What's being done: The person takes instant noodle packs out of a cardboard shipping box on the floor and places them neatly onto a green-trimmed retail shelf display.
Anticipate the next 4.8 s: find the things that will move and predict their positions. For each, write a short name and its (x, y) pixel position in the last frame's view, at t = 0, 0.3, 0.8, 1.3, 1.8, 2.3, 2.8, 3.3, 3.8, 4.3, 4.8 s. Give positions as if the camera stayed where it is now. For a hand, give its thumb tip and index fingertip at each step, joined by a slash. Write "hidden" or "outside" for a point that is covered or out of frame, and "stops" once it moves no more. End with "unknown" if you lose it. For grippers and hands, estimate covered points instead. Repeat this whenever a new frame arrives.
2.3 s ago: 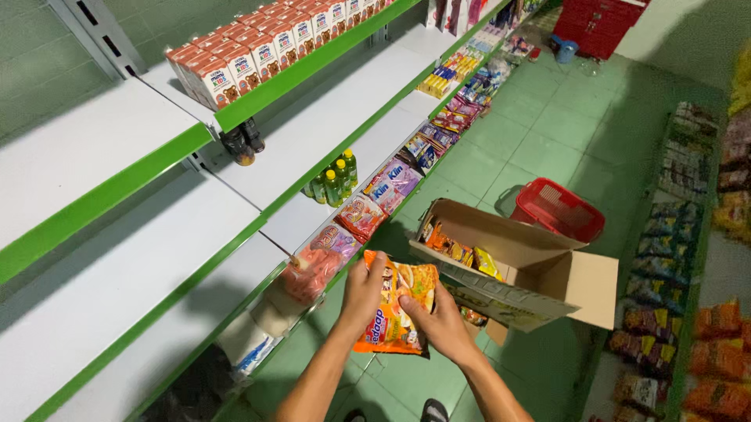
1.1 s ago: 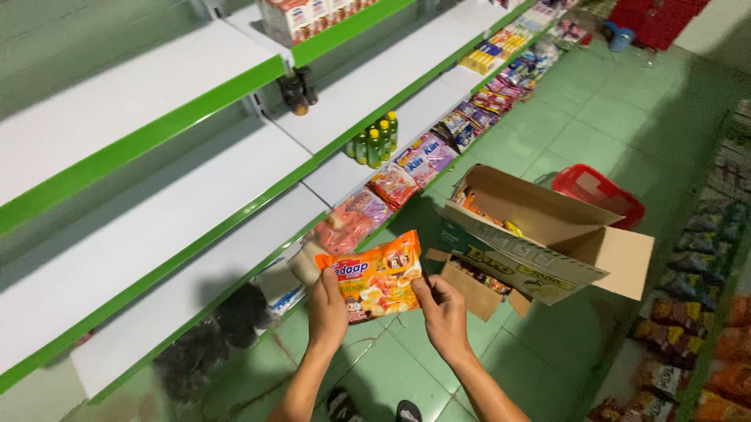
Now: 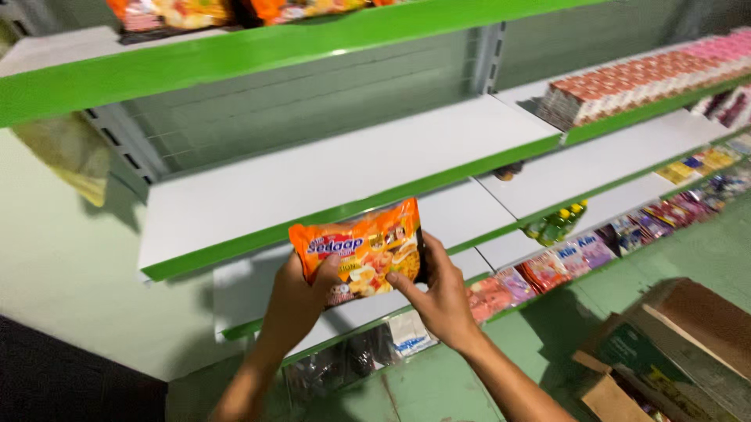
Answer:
orange Sedaap noodle pack: (360, 252) (289, 178) outside outside outside outside outside hidden hidden hidden hidden
left hand: (335, 259)/(331, 258) (264, 204)/(252, 175) (51, 6)/outside outside outside outside (335, 187)/(314, 148) (594, 343)/(578, 302) (737, 409)/(715, 376) outside outside
right hand: (391, 276)/(411, 229) (323, 204)/(354, 147) (182, 51)/outside (154, 76)/outside (189, 112)/(188, 51) (246, 148)/(252, 92) (423, 267)/(461, 197) outside outside outside outside

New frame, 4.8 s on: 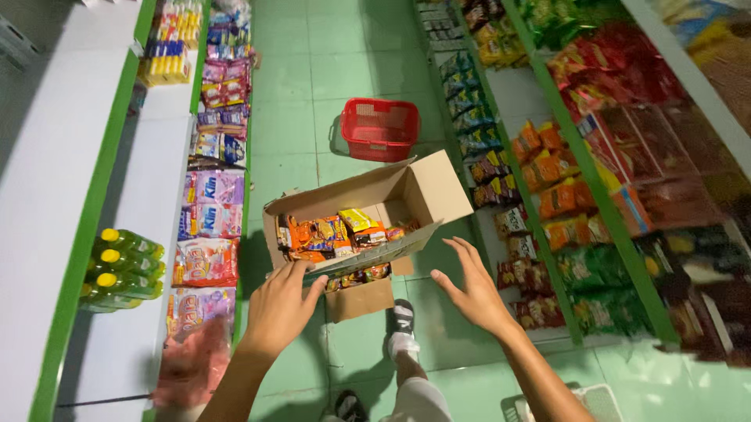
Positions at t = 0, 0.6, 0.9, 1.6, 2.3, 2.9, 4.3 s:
orange Sedaap noodle pack: hidden (391, 221) (391, 221) (377, 212) (358, 199) (345, 182) (331, 165)
left hand: (323, 279)/(308, 269) (314, 193)/(306, 192) (327, 203)/(322, 208) (328, 244)/(322, 245) (348, 184)/(338, 177) (317, 173)/(325, 183) (287, 165)/(302, 176)
right hand: (434, 274)/(448, 238) (377, 185)/(382, 180) (370, 202)/(376, 200) (386, 242)/(396, 235) (342, 183)/(344, 192) (338, 160)/(353, 157) (364, 142)/(367, 146)

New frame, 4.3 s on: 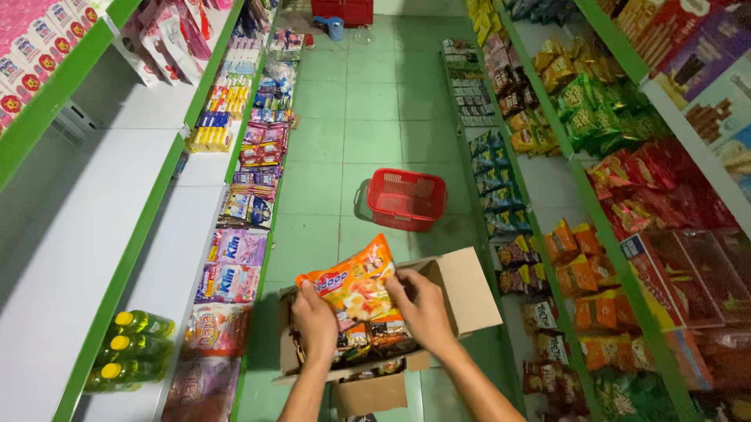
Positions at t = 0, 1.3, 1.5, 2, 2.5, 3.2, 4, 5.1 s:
orange Sedaap noodle pack: (352, 287) (398, 397) outside outside outside outside hidden hidden
left hand: (305, 283)/(320, 290) (348, 387)/(351, 401) (355, 411)/(354, 420) outside outside outside unknown
right hand: (392, 280)/(394, 281) (475, 368)/(463, 375) (438, 417)/(424, 397) outside outside outside unknown

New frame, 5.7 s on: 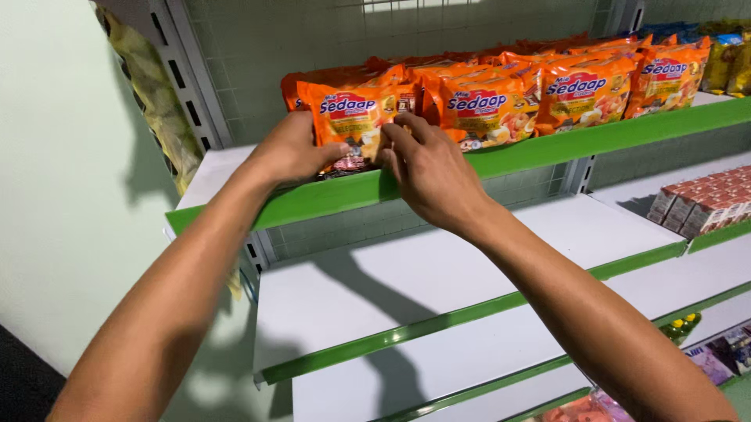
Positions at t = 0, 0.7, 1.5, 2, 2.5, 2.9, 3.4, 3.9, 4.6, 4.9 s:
left hand: (345, 151)/(337, 131) (378, 157)/(337, 116) outside outside outside outside outside outside outside outside
right hand: (386, 153)/(386, 129) (418, 202)/(429, 156) outside outside outside outside outside outside outside outside

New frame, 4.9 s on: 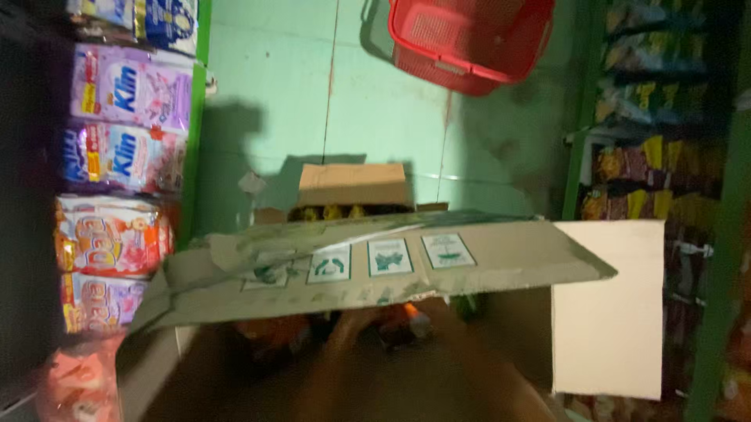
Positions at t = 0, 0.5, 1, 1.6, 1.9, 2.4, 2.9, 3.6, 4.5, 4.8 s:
orange Sedaap noodle pack: (401, 324) (388, 332) outside outside hidden hidden hidden outside hidden hidden
left hand: (393, 289)/(382, 272) (379, 343)/(361, 316) (378, 421)/(343, 383) outside unknown
right hand: (390, 295)/(407, 295) (416, 332)/(411, 339) outside unknown

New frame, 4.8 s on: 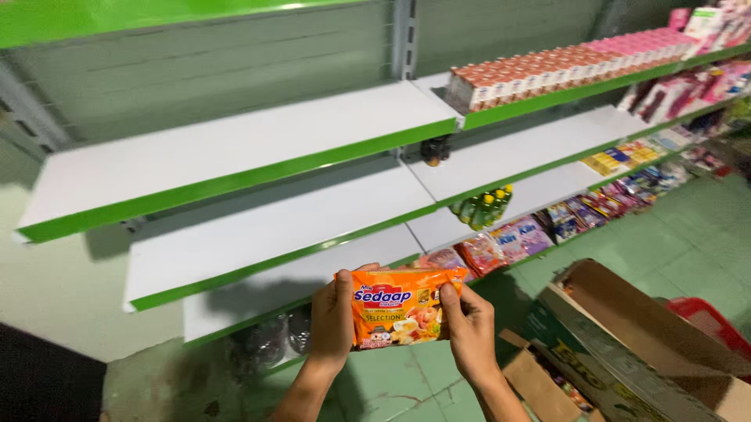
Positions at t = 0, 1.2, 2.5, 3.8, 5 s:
orange Sedaap noodle pack: (401, 307) (40, 129) outside outside hidden
left hand: (343, 271)/(377, 273) (30, 158)/(48, 128) outside (123, 129)/(85, 79) (597, 314)/(594, 278)
right hand: (448, 288)/(430, 288) (136, 138)/(163, 65) outside (194, 163)/(209, 63) (664, 378)/outside

